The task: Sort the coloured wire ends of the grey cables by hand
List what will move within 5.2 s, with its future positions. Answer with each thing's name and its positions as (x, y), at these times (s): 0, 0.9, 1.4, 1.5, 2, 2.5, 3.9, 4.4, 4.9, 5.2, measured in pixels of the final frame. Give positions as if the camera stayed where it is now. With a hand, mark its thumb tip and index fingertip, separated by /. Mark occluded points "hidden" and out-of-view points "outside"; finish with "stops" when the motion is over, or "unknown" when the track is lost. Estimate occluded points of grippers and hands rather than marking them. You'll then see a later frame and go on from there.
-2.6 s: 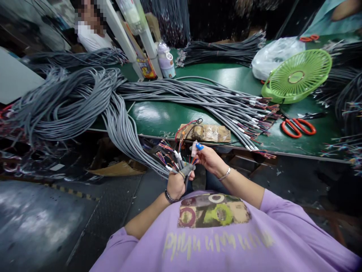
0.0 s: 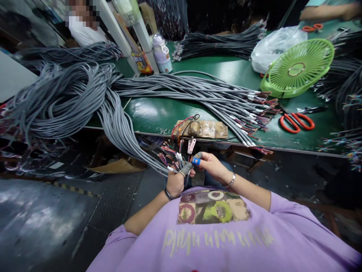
right hand: (192, 161)/(194, 162) (195, 138)/(189, 145) (195, 137)/(187, 144) (197, 136)/(188, 145) (193, 138)/(188, 145) (197, 136)/(188, 145) (190, 161)/(192, 161) (190, 163)/(192, 163) (194, 141)/(191, 150) (194, 140)/(193, 149)

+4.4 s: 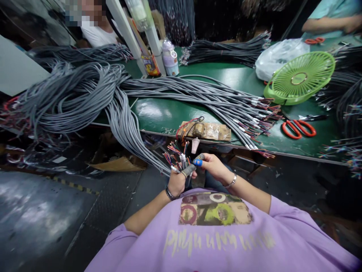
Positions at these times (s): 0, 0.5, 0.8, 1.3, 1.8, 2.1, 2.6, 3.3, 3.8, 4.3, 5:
left hand: (194, 165)/(194, 167) (193, 161)/(194, 166) (193, 159)/(195, 164) (196, 161)/(195, 165) (194, 162)/(193, 167) (193, 161)/(193, 165) (195, 160)/(195, 165) (196, 168)/(195, 170) (191, 163)/(191, 166) (188, 162)/(189, 165) (190, 158)/(191, 163)
right hand: (194, 162)/(196, 163) (199, 141)/(194, 150) (199, 141)/(197, 150) (197, 138)/(193, 145) (198, 138)/(193, 148) (196, 140)/(191, 148) (196, 139)/(191, 145) (193, 162)/(195, 164) (192, 161)/(196, 163) (193, 161)/(196, 163) (196, 140)/(191, 149)

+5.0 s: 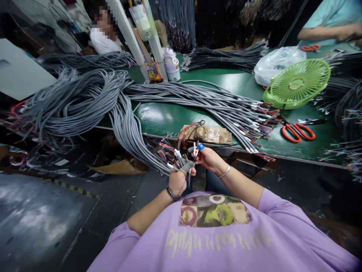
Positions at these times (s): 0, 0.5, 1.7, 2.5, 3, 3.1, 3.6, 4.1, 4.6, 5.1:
left hand: (192, 161)/(192, 166) (196, 161)/(196, 167) (193, 168)/(194, 171) (195, 161)/(195, 166) (192, 164)/(192, 169) (191, 163)/(190, 168) (191, 160)/(192, 163) (191, 163)/(192, 168) (192, 169)/(193, 166) (190, 165)/(190, 162)
right hand: (198, 144)/(193, 153) (199, 139)/(193, 147) (195, 165)/(198, 167) (198, 141)/(193, 147) (199, 143)/(194, 148) (197, 145)/(193, 148) (199, 140)/(194, 146) (202, 152)/(196, 157) (194, 162)/(198, 166) (198, 146)/(196, 154)

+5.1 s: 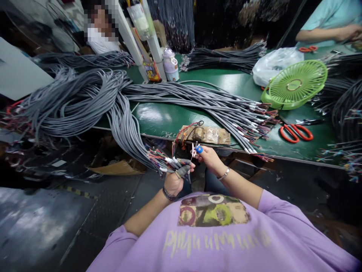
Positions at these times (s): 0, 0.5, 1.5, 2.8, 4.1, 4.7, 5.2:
bundle of grey cables with coloured wire ends: (124, 128) (126, 127) (122, 136) (114, 151) (124, 133) stops
left hand: (189, 166)/(189, 163) (191, 163)/(191, 160) (189, 172)/(189, 165) (135, 206)/(140, 200) (192, 175)/(191, 177) (198, 183)/(196, 187) (193, 178)/(191, 180)
right hand: (197, 147)/(195, 154) (199, 140)/(191, 147) (207, 159)/(202, 160) (205, 177)/(199, 171) (198, 170)/(197, 170) (192, 175)/(194, 178) (189, 173)/(192, 172)

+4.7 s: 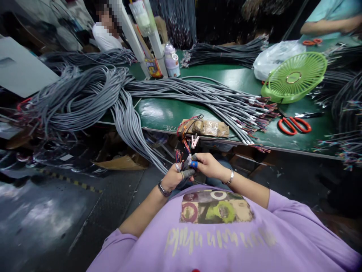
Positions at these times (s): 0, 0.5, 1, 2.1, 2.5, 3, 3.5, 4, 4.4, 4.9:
left hand: (196, 171)/(195, 176) (192, 167)/(191, 170) (192, 167)/(192, 166) (191, 165)/(191, 171) (191, 166)/(191, 171) (194, 167)/(192, 173) (188, 163)/(187, 170) (192, 156)/(191, 159) (195, 152)/(193, 154) (195, 154)/(192, 156)
right hand: (191, 164)/(193, 168) (188, 162)/(191, 162) (191, 165)/(192, 166) (189, 160)/(192, 162) (188, 162)/(190, 164) (189, 162)/(192, 163) (193, 155)/(194, 161) (199, 135)/(193, 144) (198, 133)/(192, 140) (202, 133)/(191, 141)

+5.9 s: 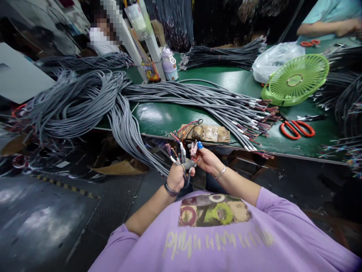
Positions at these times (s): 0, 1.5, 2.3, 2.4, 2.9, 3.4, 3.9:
left hand: (194, 162)/(192, 164) (194, 161)/(195, 168) (198, 171)/(197, 174) (199, 174)/(197, 176) (192, 165)/(191, 171) (194, 167)/(194, 172) (196, 170)/(196, 174)
right hand: (197, 140)/(192, 147) (199, 139)/(192, 147) (194, 169)/(193, 169) (194, 169)/(194, 170) (195, 167)/(197, 168) (192, 165)/(193, 167) (193, 166)/(193, 167)

